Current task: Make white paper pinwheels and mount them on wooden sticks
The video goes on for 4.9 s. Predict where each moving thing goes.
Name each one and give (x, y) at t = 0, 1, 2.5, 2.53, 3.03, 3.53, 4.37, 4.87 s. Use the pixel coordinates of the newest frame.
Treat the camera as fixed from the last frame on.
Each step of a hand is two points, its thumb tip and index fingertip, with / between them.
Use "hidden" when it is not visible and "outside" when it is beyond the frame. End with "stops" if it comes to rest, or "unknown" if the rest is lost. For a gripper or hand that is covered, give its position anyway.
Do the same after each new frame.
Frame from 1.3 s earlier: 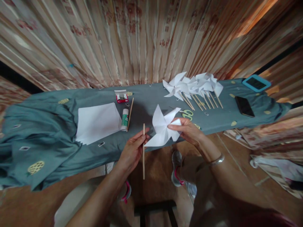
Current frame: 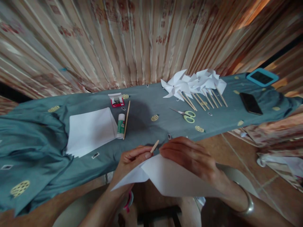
white paper pinwheel: (161, 175) (157, 171) (157, 172) (157, 172) (158, 171) (160, 169) (152, 156) (154, 144)
wooden stick: (152, 150) (154, 152) (152, 152) (152, 152) (152, 152) (153, 151) (150, 167) (148, 176)
right hand: (172, 166)/(159, 156) (169, 166)/(156, 154) (167, 165)/(156, 154) (167, 166)/(156, 154) (165, 164)/(153, 154) (165, 165)/(156, 154) (159, 149)/(158, 151) (154, 145)/(157, 141)

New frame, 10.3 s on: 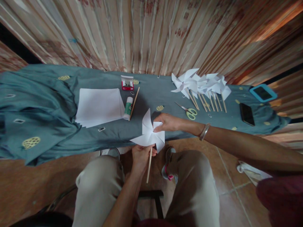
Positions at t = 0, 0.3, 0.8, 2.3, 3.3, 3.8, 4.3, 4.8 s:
white paper pinwheel: (151, 132) (152, 132) (152, 131) (151, 131) (159, 132) (161, 121) (162, 106) (150, 94)
wooden stick: (151, 157) (151, 157) (155, 157) (155, 155) (157, 161) (160, 149) (163, 133) (155, 120)
right hand: (155, 133)/(158, 131) (155, 132)/(158, 131) (155, 131)/(157, 130) (154, 131)/(157, 131) (160, 132)/(161, 131) (165, 120)/(164, 120) (179, 102)/(179, 94) (161, 126)/(159, 125)

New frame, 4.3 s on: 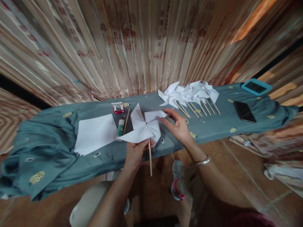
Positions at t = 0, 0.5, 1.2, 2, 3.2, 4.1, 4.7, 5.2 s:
white paper pinwheel: (146, 125) (134, 117) (137, 109) (147, 114) (141, 115) (149, 117) (158, 124) (160, 123)
wooden stick: (150, 151) (143, 138) (144, 132) (149, 136) (147, 138) (146, 141) (151, 148) (153, 149)
left hand: (153, 137)/(150, 137) (140, 128)/(135, 122) (147, 132)/(144, 129) (152, 136)/(150, 134) (148, 137)/(147, 135) (147, 140)/(148, 139) (153, 143)/(153, 144) (156, 147)/(156, 149)
right hand: (160, 118)/(161, 111) (148, 143)/(149, 142) (148, 142)/(149, 145) (151, 130)/(151, 124) (173, 114)/(171, 113) (172, 117)/(163, 113) (163, 122)/(163, 125) (174, 116)/(166, 110)

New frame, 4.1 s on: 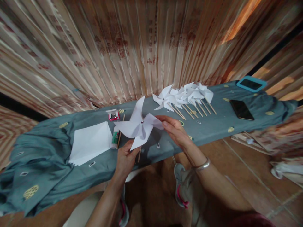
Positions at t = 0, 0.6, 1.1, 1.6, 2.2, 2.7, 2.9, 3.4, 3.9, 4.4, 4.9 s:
white paper pinwheel: (141, 124) (152, 130) (153, 128) (155, 131) (155, 130) (153, 128) (152, 126) (152, 127) (152, 127) (140, 116) (138, 111)
wooden stick: (140, 148) (146, 154) (148, 155) (146, 159) (147, 158) (149, 153) (150, 149) (149, 151) (150, 152) (148, 141) (150, 134)
left hand: (141, 146)/(142, 146) (147, 150)/(148, 151) (150, 153)/(150, 156) (150, 155)/(151, 156) (150, 153)/(151, 154) (151, 151)/(152, 148) (151, 149)/(153, 145) (149, 147)/(153, 144) (149, 146)/(152, 145) (151, 139)/(149, 138) (152, 134)/(150, 132)
right hand: (161, 123)/(154, 119) (154, 128)/(156, 131) (164, 121)/(157, 115) (161, 129)/(157, 120) (157, 127)/(159, 114) (155, 125)/(157, 120) (155, 123)/(154, 118) (153, 125)/(153, 122) (152, 125)/(152, 125) (154, 131)/(150, 135) (151, 145)/(151, 144)

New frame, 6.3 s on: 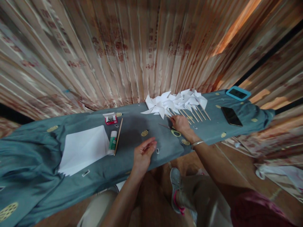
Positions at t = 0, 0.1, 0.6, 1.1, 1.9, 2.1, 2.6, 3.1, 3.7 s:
left hand: (157, 145)/(155, 139) (157, 145)/(155, 139) (157, 145)/(155, 140) (147, 147)/(146, 141) (105, 151)/(104, 143) (103, 155)/(100, 146) (101, 155)/(103, 150) (92, 154)/(95, 152) (90, 154)/(92, 154)
right hand: (171, 119)/(172, 120) (171, 119)/(172, 120) (171, 119)/(173, 121) (152, 130)/(151, 130) (125, 140)/(119, 133) stops

